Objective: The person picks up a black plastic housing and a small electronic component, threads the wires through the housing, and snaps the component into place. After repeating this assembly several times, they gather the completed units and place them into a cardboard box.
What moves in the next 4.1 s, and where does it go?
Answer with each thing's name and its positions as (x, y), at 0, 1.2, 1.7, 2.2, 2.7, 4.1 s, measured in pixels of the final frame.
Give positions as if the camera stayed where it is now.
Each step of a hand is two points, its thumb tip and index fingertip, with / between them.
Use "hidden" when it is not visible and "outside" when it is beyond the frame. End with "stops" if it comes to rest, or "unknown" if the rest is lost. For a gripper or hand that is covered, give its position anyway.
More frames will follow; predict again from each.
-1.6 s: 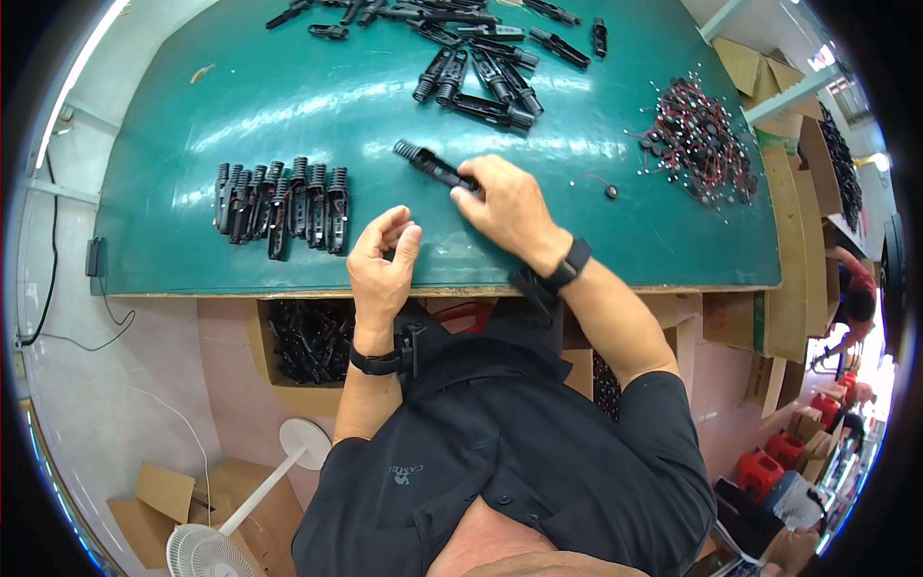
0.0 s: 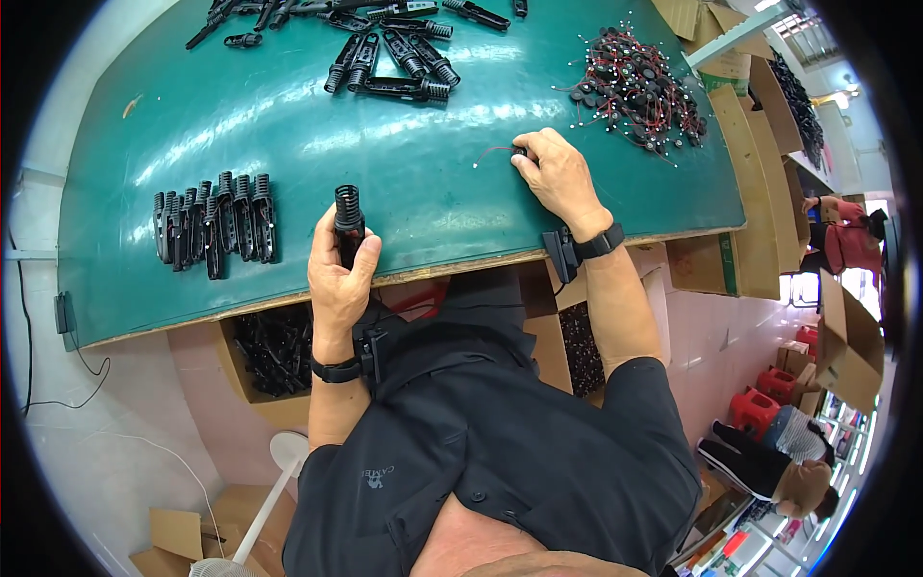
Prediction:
black plastic housing: (348, 225) (355, 256) (357, 260) (374, 254) (397, 240) (403, 245)
round black component with red wires: (519, 151) (428, 256) (419, 257) (416, 246) (445, 217) (441, 219)
left hand: (377, 239)/(350, 202) (383, 257)/(352, 222) (383, 260)/(352, 227) (389, 259)/(366, 219) (400, 260)/(379, 224) (402, 267)/(391, 226)
right hand: (520, 157)/(521, 145) (427, 266)/(428, 247) (423, 271)/(422, 250) (430, 265)/(421, 241) (445, 230)/(441, 212) (444, 231)/(428, 209)

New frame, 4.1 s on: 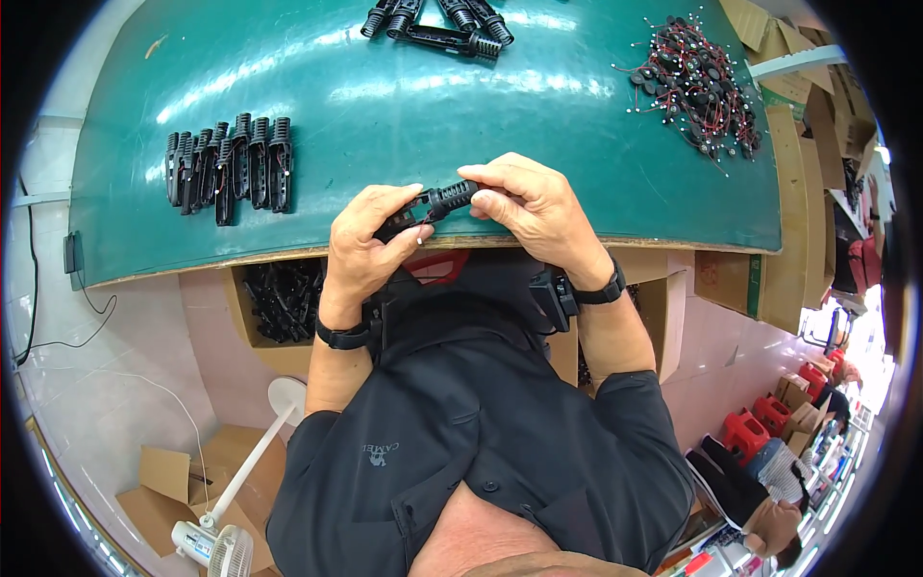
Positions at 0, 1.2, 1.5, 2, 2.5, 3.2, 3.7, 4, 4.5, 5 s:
black plastic housing: (428, 209) (422, 199) (430, 207) (432, 210) (425, 214) (346, 164) (277, 143) (298, 150) stops
black plastic housing: (454, 42) (454, 42) (454, 42) (454, 42) (454, 42) (454, 42) (454, 42) (452, 46) (431, 170) (410, 164)
left hand: (424, 232)/(418, 187) (421, 225)/(412, 185) (423, 232)/(418, 192) (429, 239)/(423, 198) (427, 238)/(420, 199) (372, 186)/(339, 156) (326, 198)/(289, 173) (318, 204)/(290, 184) (422, 190)/(416, 150) (410, 184)/(393, 150)
right hand: (476, 200)/(461, 174) (445, 224)/(462, 138) (423, 236)/(455, 110) (412, 251)/(447, 108) (405, 252)/(439, 113) (382, 194)/(397, 122) (328, 154)/(318, 114) (470, 67)/(468, 41) (547, 110)/(551, 89) (591, 84)/(597, 70)

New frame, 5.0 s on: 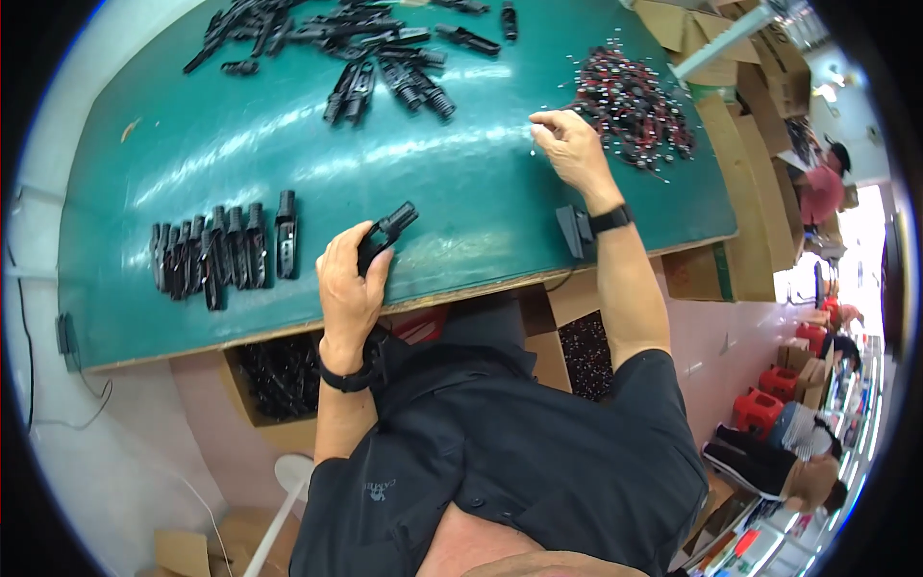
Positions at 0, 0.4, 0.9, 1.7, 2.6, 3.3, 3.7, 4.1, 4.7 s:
black plastic housing: (384, 235) (371, 249) (366, 254) (364, 275) (362, 271) (381, 261) (396, 256) stops
round black component with red wires: (545, 127) (456, 166) (437, 192) (408, 285) (415, 290) (427, 239) (435, 232) (434, 234) (424, 228)
left hand: (387, 254)/(368, 225) (384, 264)/(355, 236) (383, 269)/(354, 242) (387, 280)/(348, 255) (385, 278)/(345, 253) (388, 274)/(364, 249) (394, 276)/(380, 241) stops
right hand: (531, 133)/(534, 119) (448, 176)/(451, 152) (420, 207)/(446, 180) (394, 290)/(412, 287) (402, 295)/(424, 293) (420, 251)/(427, 225) (433, 246)/(434, 222) (432, 248)/(432, 225) (410, 272)/(421, 208)

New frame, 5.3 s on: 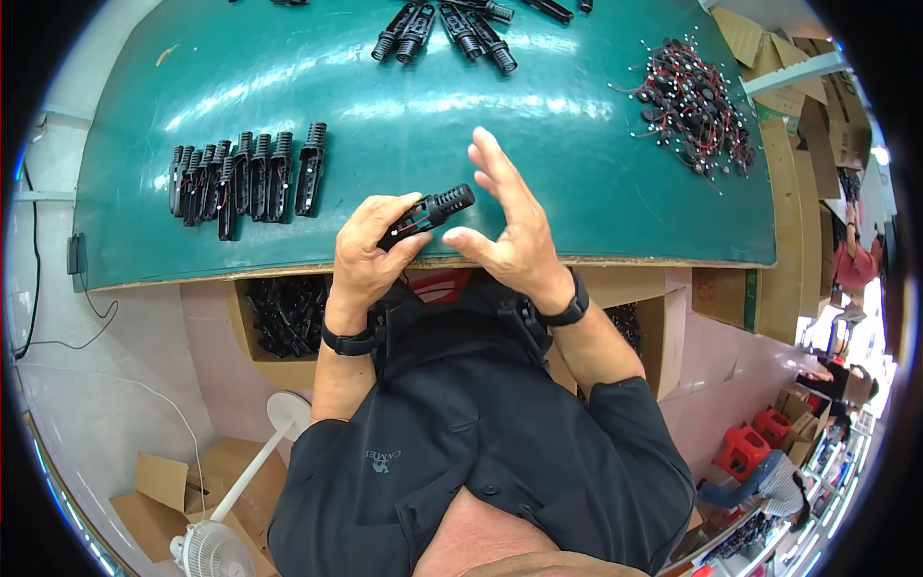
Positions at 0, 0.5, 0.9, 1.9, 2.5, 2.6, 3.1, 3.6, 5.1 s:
black plastic housing: (428, 215) (435, 222) (422, 215) (391, 196) (321, 161) stops
black plastic housing: (415, 33) (415, 33) (415, 33) (415, 33) (415, 33) (412, 26) (411, 169) (384, 206) (383, 204)
right hand: (437, 241)/(472, 144) (422, 254)/(463, 132) unknown

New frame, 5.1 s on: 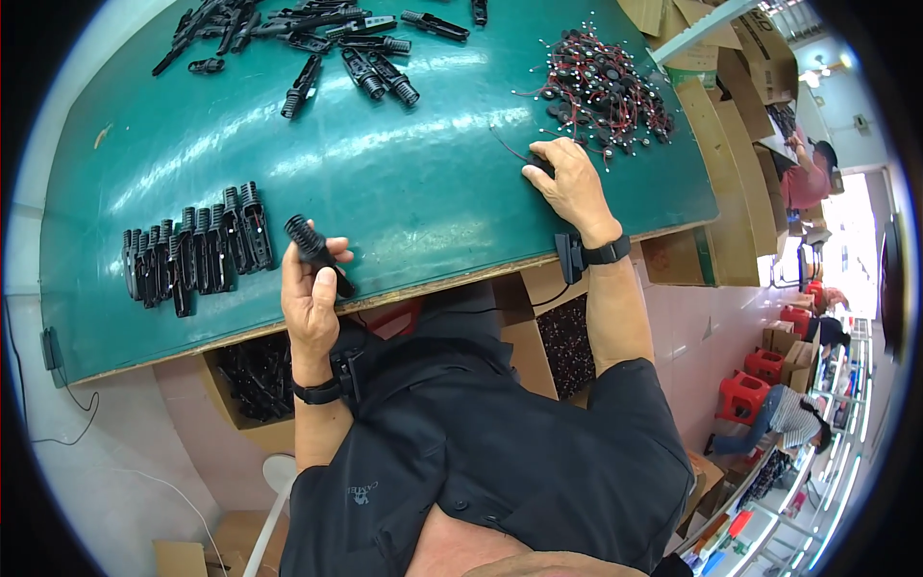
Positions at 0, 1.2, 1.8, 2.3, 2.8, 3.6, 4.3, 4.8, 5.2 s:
black plastic housing: (319, 254) (340, 247) (338, 264) (348, 269) (357, 271) (360, 268) (356, 266) (350, 269) (349, 269)
round black component with red wires: (538, 162) (448, 162) (441, 196) (419, 261) (398, 278) (402, 247) (398, 239) (390, 237) (391, 238)
left hand: (326, 267)/(312, 227) (333, 266)/(332, 236) (361, 283)/(333, 245) (365, 289)/(340, 247) (368, 294)/(345, 251) (376, 292)/(358, 246) stops
right hand: (534, 167)/(536, 150) (440, 177)/(434, 149) (433, 206)/(429, 185) (436, 288)/(422, 276) (413, 305)/(400, 295) (399, 265)/(390, 232) (399, 252)/(385, 227) (385, 264)/(382, 220) (385, 268)/(382, 222)

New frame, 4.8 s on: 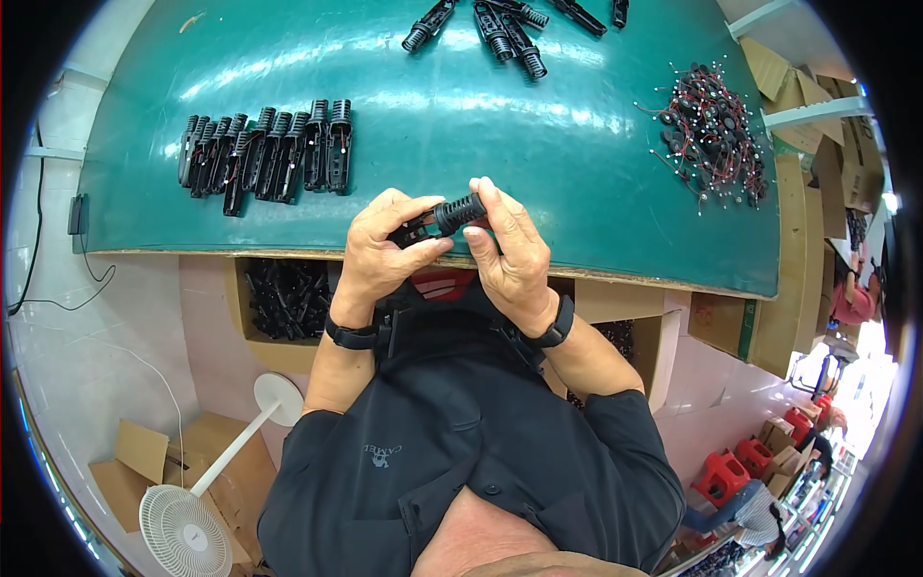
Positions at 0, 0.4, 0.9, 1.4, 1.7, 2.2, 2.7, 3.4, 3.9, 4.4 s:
black plastic housing: (438, 221) (437, 221) (453, 234) (447, 234) (440, 234) (374, 153) (348, 139) (337, 126) stops
black plastic housing: (427, 26) (427, 26) (427, 26) (427, 26) (427, 26) (427, 26) (427, 26) (424, 29) (412, 161) (431, 173)
left hand: (448, 246)/(442, 198) (448, 245)/(441, 198) (454, 252)/(451, 209) (454, 256)/(452, 214) (453, 247)/(450, 210) (404, 211)/(366, 165) (289, 194)/(252, 161) (265, 192)/(234, 169) (422, 198)/(408, 157) (424, 204)/(408, 148)
right hand: (465, 227)/(479, 182) (462, 231)/(477, 183) (448, 257)/(494, 132) (431, 268)/(482, 136) (428, 258)/(480, 131) (390, 147)/(401, 87) (353, 180)/(339, 116) (423, 84)/(426, 53) (427, 224)/(417, 203) (442, 238)/(440, 206)

